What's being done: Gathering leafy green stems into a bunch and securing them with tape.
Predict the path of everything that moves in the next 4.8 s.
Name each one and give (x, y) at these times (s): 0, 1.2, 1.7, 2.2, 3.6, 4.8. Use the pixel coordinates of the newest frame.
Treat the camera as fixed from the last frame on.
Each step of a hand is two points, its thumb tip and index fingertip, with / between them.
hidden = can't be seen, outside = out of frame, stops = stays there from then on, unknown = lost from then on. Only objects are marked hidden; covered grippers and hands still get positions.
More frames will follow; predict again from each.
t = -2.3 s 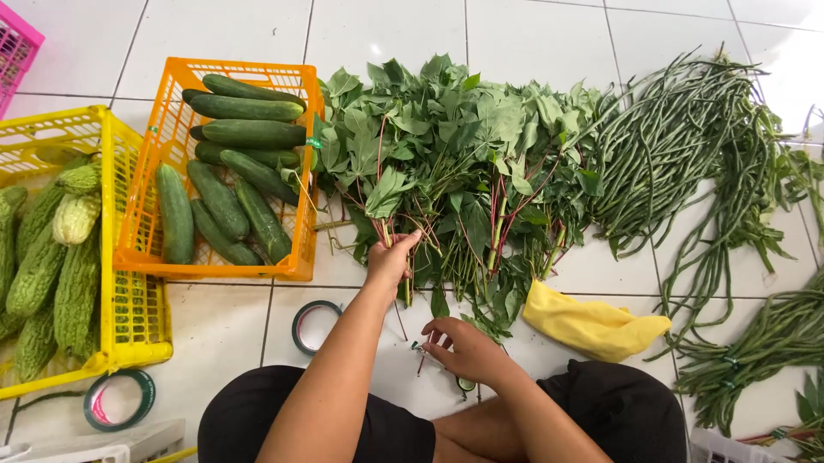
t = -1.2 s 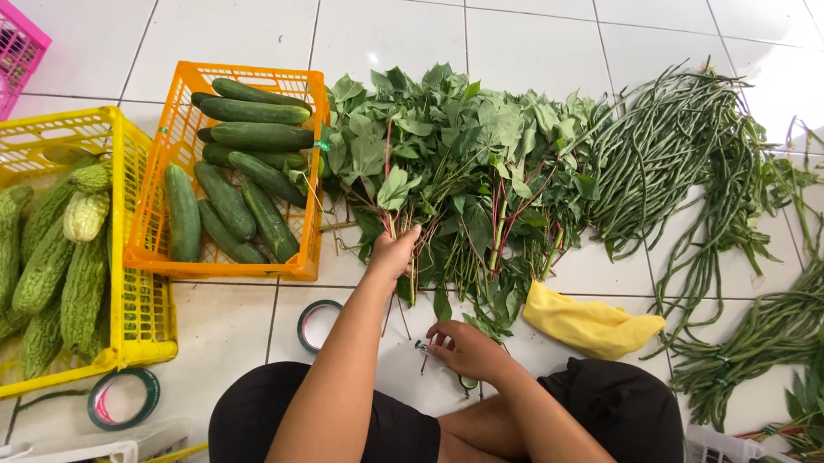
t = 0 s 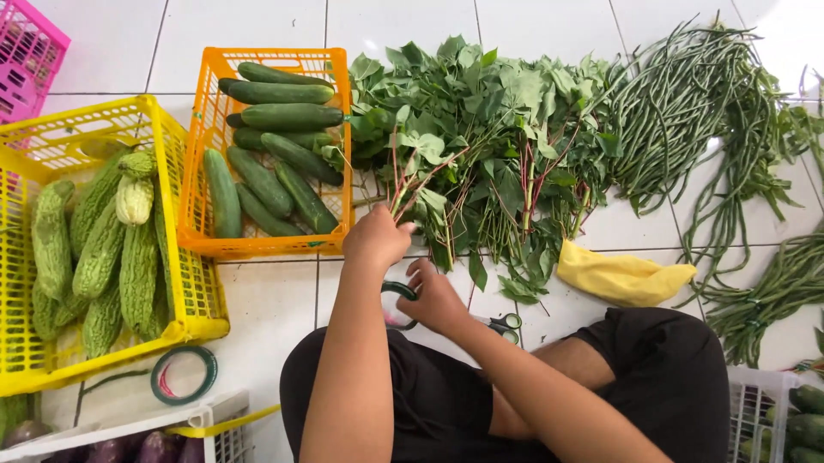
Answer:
bunch of leafy green stems: (418, 161) (523, 122) (557, 11) (480, 101) (493, 143) (523, 152)
roll of green tape: (398, 305) (521, 251) (519, 245) (515, 246) (501, 268) (504, 251)
left hand: (408, 226)/(386, 223) (474, 186)/(471, 197) (491, 36)/(497, 33) (447, 162)/(433, 161) (491, 235)/(472, 232) (512, 258)/(507, 241)
right hand: (401, 304)/(409, 278) (512, 266)/(508, 252) (512, 262)/(507, 250) (507, 266)/(501, 252) (498, 278)/(494, 277) (506, 262)/(497, 248)

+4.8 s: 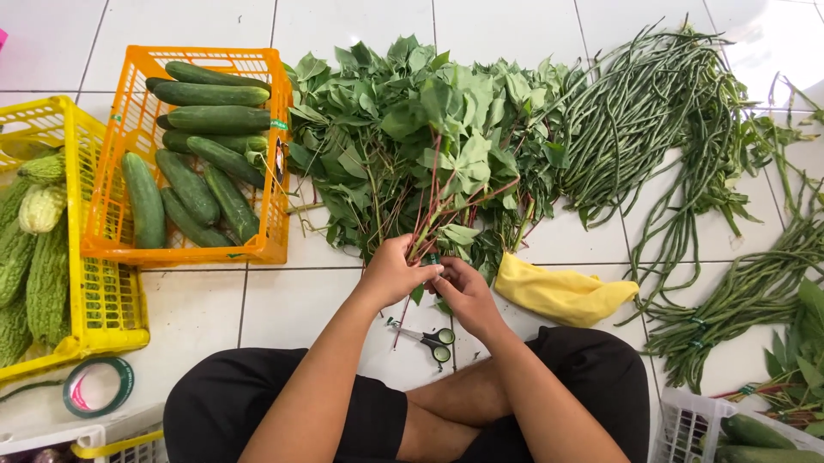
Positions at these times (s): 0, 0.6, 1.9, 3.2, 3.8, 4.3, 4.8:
bunch of leafy green stems: (451, 165) (467, 177) (464, 170) (460, 170) (458, 168) (464, 167) (465, 166)
roll of green tape: (431, 268) (435, 278) (438, 310) (441, 291) stops
left hand: (436, 276)/(436, 257) (421, 264)/(425, 265) (412, 251)/(417, 244) (434, 240)/(436, 253) (436, 242)/(439, 259) (451, 255)/(447, 276) (449, 254)/(446, 272)
right hand: (435, 279)/(428, 263) (435, 272)/(435, 268) (432, 285)/(430, 281) (419, 293)/(431, 293) (419, 285)/(433, 289) (428, 291)/(438, 292) (428, 291)/(436, 294)

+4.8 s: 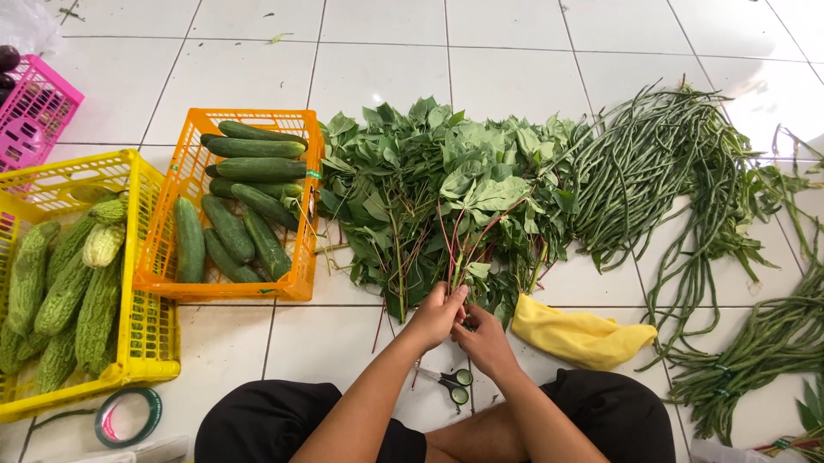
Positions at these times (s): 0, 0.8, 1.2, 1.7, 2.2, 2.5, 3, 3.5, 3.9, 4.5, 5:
roll of green tape: (465, 323) (451, 322) (448, 321) (447, 323) (448, 326) (448, 326) (448, 327) (444, 326) stops
left hand: (465, 288)/(463, 306) (434, 278)/(424, 283) (429, 274)/(434, 283) (428, 284)/(440, 276) (419, 266)/(431, 294) (416, 264)/(430, 288) (422, 265)/(433, 293) (438, 284)/(426, 293) (419, 288)/(424, 296) (420, 286)/(427, 290) (427, 262)/(440, 268)
right hand: (446, 324)/(453, 327) (443, 327)/(448, 318) (442, 329)/(446, 318) (440, 333)/(444, 322) stops

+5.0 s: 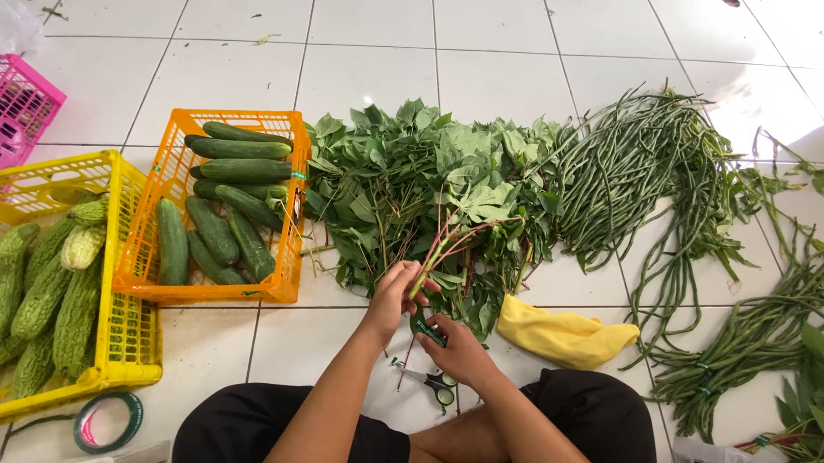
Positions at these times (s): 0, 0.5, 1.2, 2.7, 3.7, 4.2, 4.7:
bunch of leafy green stems: (469, 208) (470, 212) (468, 218) (469, 217) (461, 199) (475, 216) (487, 232)
roll of green tape: (427, 331) (426, 331) (429, 334) (428, 331) (454, 320) stops
left hand: (413, 266)/(426, 273) (399, 258)/(419, 275) (421, 286)/(428, 305) (423, 286)/(426, 290) (435, 283)/(427, 287) (440, 287)/(434, 296) (443, 304)/(442, 282)
right hand: (422, 341)/(427, 331) (420, 342)/(425, 331) (422, 342)/(427, 330) (421, 343)/(426, 327) (458, 308)/(449, 302) (451, 306)/(444, 302) (456, 301)/(448, 305)

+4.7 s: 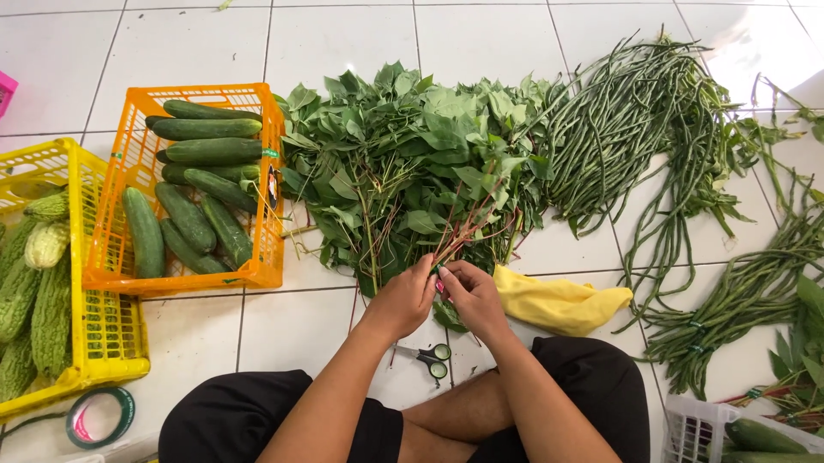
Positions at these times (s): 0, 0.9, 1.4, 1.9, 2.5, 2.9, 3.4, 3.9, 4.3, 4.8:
bunch of leafy green stems: (474, 199) (480, 196) (478, 211) (486, 205) stops
roll of green tape: (442, 287) (446, 288) (450, 300) (452, 302) (451, 302) (448, 301) (446, 299) (447, 295) stops
left hand: (430, 277)/(429, 254) (429, 286)/(432, 259) (422, 287)/(436, 257) (416, 287)/(432, 259) (439, 285)/(445, 269) (434, 275)/(446, 275) (434, 274)/(444, 276) (436, 275)/(444, 278) stops
right hand: (444, 273)/(437, 278) (444, 272)/(438, 280) (446, 274)/(439, 281) (446, 274)/(439, 281) (450, 268)/(446, 272) (445, 270)/(444, 267) (445, 270)/(443, 262) (447, 269)/(444, 261) (451, 269)/(445, 267) (452, 268)/(449, 267)

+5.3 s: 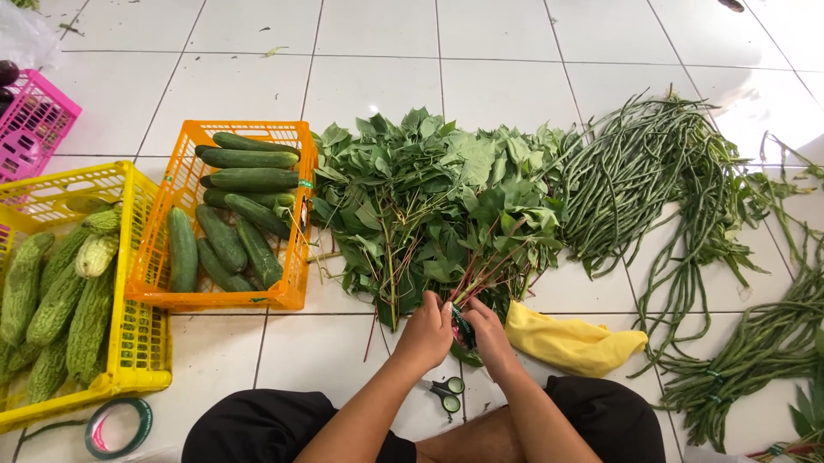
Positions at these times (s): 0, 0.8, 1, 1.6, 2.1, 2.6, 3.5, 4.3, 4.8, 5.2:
bunch of leafy green stems: (497, 239) (503, 232) (506, 237) (510, 246) (531, 274) (527, 265) (499, 228) (494, 231) (506, 241) (505, 247)
roll of green tape: (461, 327) (459, 311) (445, 290) (429, 283) (461, 293) (475, 296) (474, 315) (459, 325) (461, 330) (464, 333)
left hand: (448, 304)/(441, 310) (451, 294)/(456, 327) (452, 293)/(456, 319) (456, 302)/(440, 308) (458, 330)/(441, 316) (458, 321)/(454, 331) (452, 293)/(451, 300) (441, 295)/(435, 301) (434, 311)/(430, 307) (441, 314)/(434, 303)
right hand: (475, 318)/(465, 301) (465, 308)/(457, 303) (466, 308)/(458, 302) (472, 306)/(482, 333) (466, 306)/(472, 289) (478, 315)/(481, 313) (482, 335)/(473, 339) (469, 337)/(469, 340) (465, 341)/(466, 332) (456, 339)/(457, 330)

